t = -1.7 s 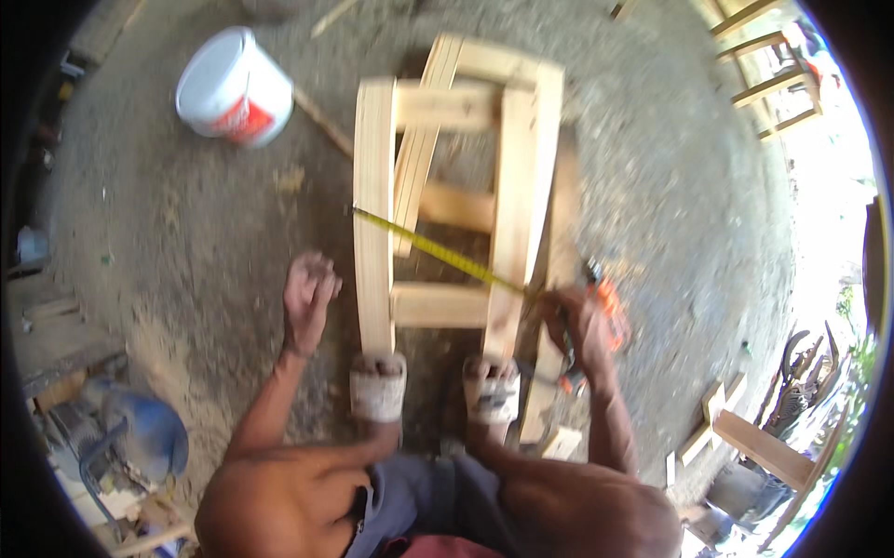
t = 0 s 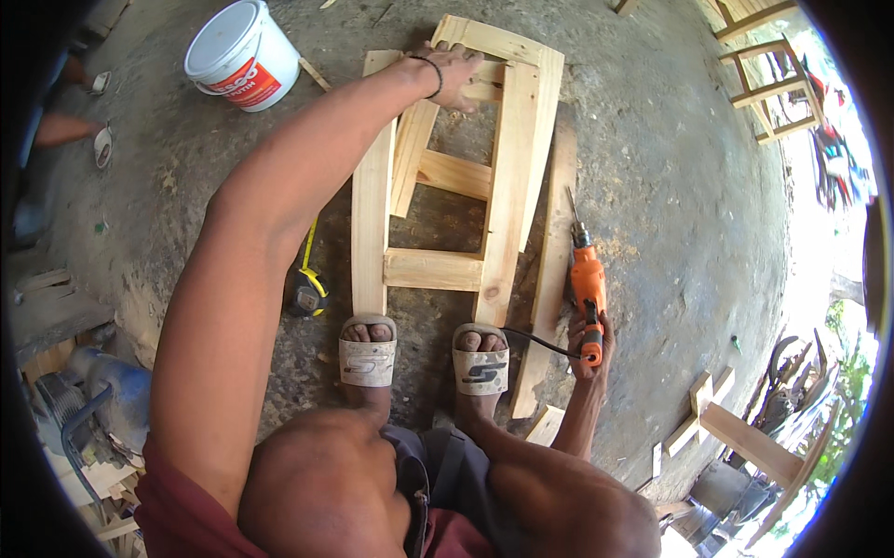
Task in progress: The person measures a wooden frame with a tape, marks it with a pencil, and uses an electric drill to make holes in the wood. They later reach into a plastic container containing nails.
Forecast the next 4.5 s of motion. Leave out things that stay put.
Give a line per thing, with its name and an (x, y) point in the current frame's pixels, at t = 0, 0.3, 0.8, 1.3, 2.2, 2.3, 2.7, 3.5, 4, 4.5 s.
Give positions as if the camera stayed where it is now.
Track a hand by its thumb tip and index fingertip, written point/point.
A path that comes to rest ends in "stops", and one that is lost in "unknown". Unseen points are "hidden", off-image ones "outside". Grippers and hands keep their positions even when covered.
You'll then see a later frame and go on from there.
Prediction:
orange electric drill: (587, 286) (656, 326) (643, 344) (589, 269) (532, 197) (532, 195) (530, 192) (536, 184) (538, 184) (543, 186)
pine wooden frame: (441, 181) (447, 164) (472, 74) (491, 16) (476, 22) (475, 26) (475, 30) stops
left hand: (465, 105)/(474, 49) (475, 83)/(487, 24) unknown
right hand: (603, 313)/(585, 304) (641, 374)/(632, 343) (642, 388)/(656, 331) (560, 334)/(611, 273) (519, 254)/(565, 192) (518, 252)/(564, 191) (515, 254)/(559, 192) (521, 243)/(565, 182) (519, 243)/(571, 182) (529, 245)/(580, 182)

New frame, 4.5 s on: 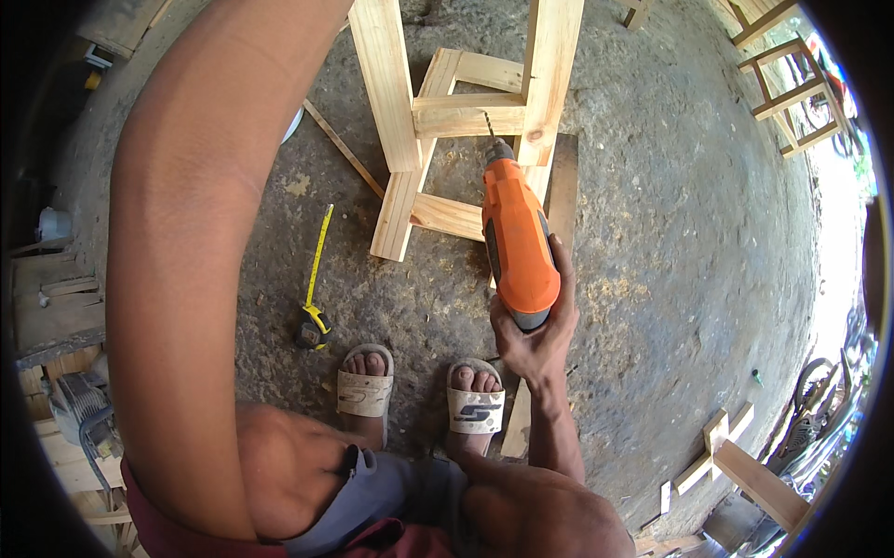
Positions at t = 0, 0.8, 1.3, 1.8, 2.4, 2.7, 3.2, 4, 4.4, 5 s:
orange electric drill: (518, 237) (515, 235) (513, 231) (516, 222) (508, 199) (503, 186) (501, 183) (505, 224) (501, 247) (491, 235)
right hand: (504, 298)/(557, 232) (497, 298)/(545, 238) (496, 294)/(544, 231) (497, 284)/(542, 220) (493, 257)/(536, 193) (491, 242)/(534, 175) (491, 239)/(533, 174) (489, 277)/(542, 217) (483, 311)/(542, 245) (477, 292)/(533, 227)

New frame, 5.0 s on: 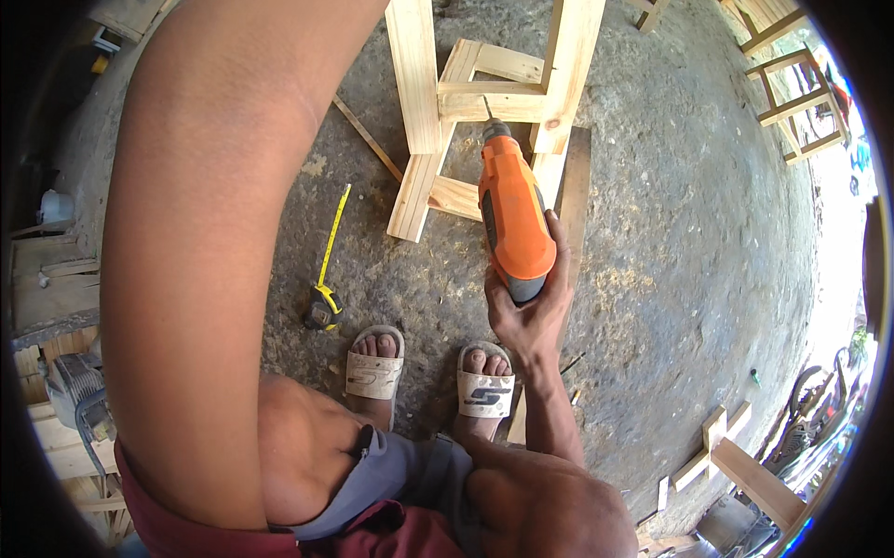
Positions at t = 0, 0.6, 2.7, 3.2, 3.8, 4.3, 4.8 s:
orange electric drill: (515, 213) (510, 213) (498, 183) (498, 156) (493, 163) (488, 192) (558, 280)
right hand: (500, 269)/(556, 207) (495, 271)/(551, 207) (480, 241)/(534, 174) (486, 205)/(524, 146) (481, 214)/(523, 154) (475, 251)/(522, 186) (533, 341)/(587, 291)

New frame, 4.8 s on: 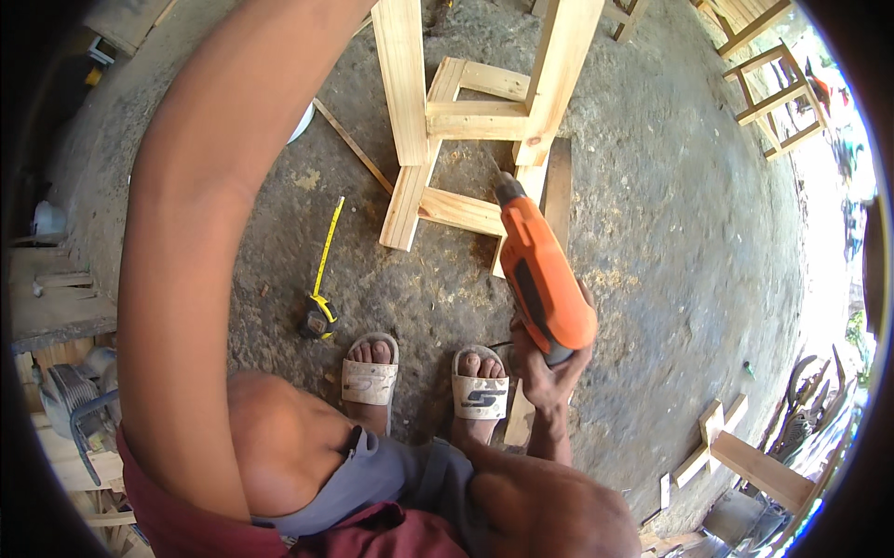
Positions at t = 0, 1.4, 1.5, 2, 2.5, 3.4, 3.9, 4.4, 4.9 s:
orange electric drill: (542, 276) (637, 377) (636, 377) (622, 376) (609, 354) (636, 378) (630, 378) (626, 372) (622, 364)
pine wooden frame: (479, 70) (478, 113) (452, 82) (371, 75) (379, 96) stops
pine wooden frame: (469, 160) (469, 160) (469, 160) (469, 160) (489, 133) (562, 115) (633, 149) (454, 145) (407, 169)
left hand: outside (412, 172)/(527, 84) (394, 143)/(474, 74) (322, 141)/(363, 106) (454, 108)/(478, 79) (577, 80)/(621, 45) (422, 116)/(425, 142) (330, 175)/(328, 187) (303, 250)/(302, 200)
right hand: (521, 335)/(570, 286) (613, 411)/(622, 389) (614, 410)/(623, 387) (608, 410)/(616, 388) (597, 399)/(603, 373) (622, 420)/(621, 394) (611, 423)/(618, 389) (608, 418)/(614, 389) (606, 410)/(609, 382)

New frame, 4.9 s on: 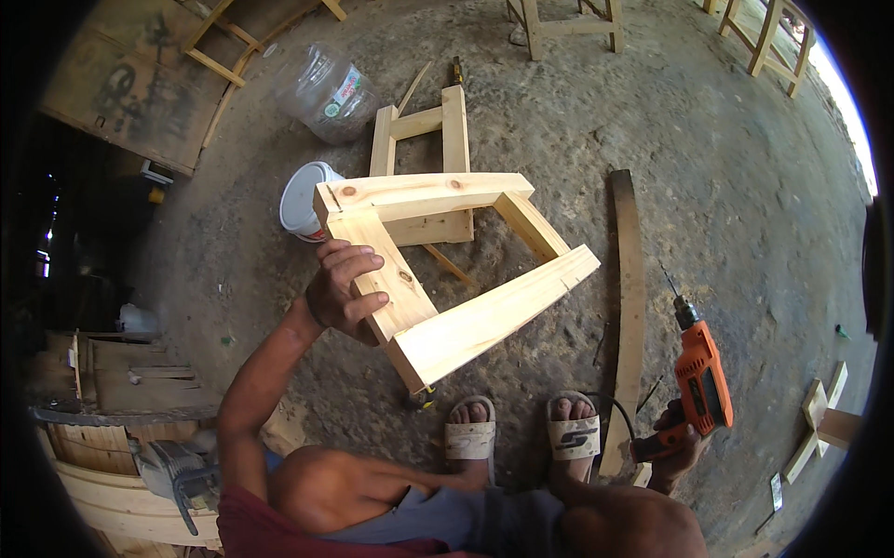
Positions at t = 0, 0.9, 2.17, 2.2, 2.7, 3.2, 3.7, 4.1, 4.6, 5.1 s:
orange electric drill: (701, 377) (697, 375) (703, 382) (704, 381) (725, 370) (732, 314) (717, 285) (729, 271) stops
pine wooden frame: (447, 265) (444, 263) (474, 227) (473, 216) (732, 238) (838, 254) (776, 190) (772, 175) (760, 178) (751, 175)
left hand: (389, 336)/(379, 300) (387, 341)/(372, 275) (366, 153)/(375, 111) (375, 144)/(383, 91) (660, 133)/(627, 60) (609, 52)/(588, 17) (620, 27)/(599, 0) (621, 28)/(589, 7) stops
right hand: (690, 427)/(694, 397) (687, 424)/(691, 394) (690, 432)/(697, 397) (691, 432)/(697, 396) (667, 435)/(699, 383) (681, 395)/(768, 333) (664, 369)/(763, 300) (677, 346)/(775, 284) (674, 344)/(766, 284) (672, 342)/(765, 281)

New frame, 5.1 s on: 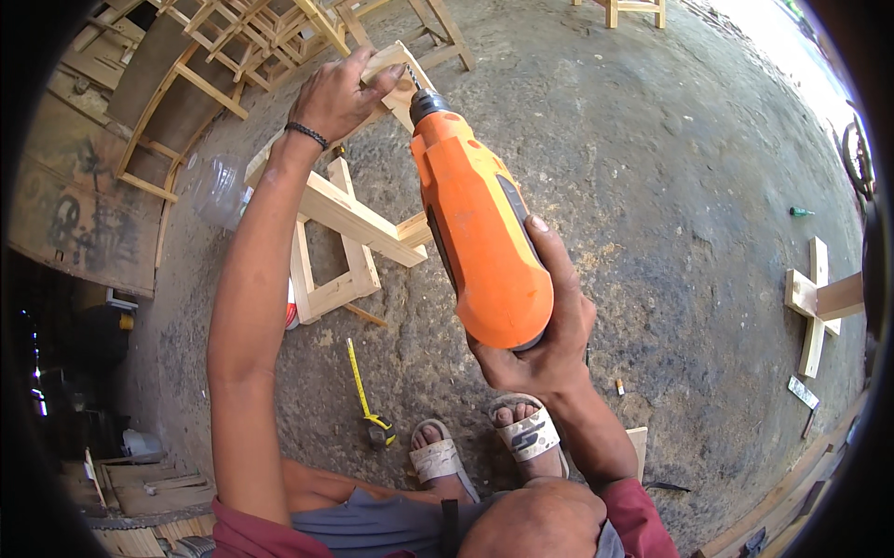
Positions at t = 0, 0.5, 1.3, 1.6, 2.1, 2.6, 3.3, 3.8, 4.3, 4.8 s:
orange electric drill: (479, 226) (489, 226) (468, 222) (464, 215) (450, 192) (500, 256) (464, 203) (463, 201) (513, 189) (502, 189)
pine wooden frame: (358, 160) (357, 162) (356, 162) (355, 160) (355, 161) (370, 158) (368, 151) (371, 151) (375, 154) (370, 158)
left hand: (393, 71)/(369, 63) (399, 86)/(371, 66) (411, 101)/(372, 65) (414, 109)/(374, 65) (409, 117)/(372, 60) (391, 79)/(365, 53) (384, 44)/(367, 59) (391, 48)/(371, 60) stops
right hand: (469, 311)/(531, 216) (478, 319)/(539, 214) (456, 309)/(519, 203) (457, 306)/(511, 188) (443, 288)/(494, 171) (484, 347)/(551, 249) (464, 285)/(508, 192) (455, 281)/(505, 189) (503, 271)/(550, 172) (495, 275)/(541, 173)

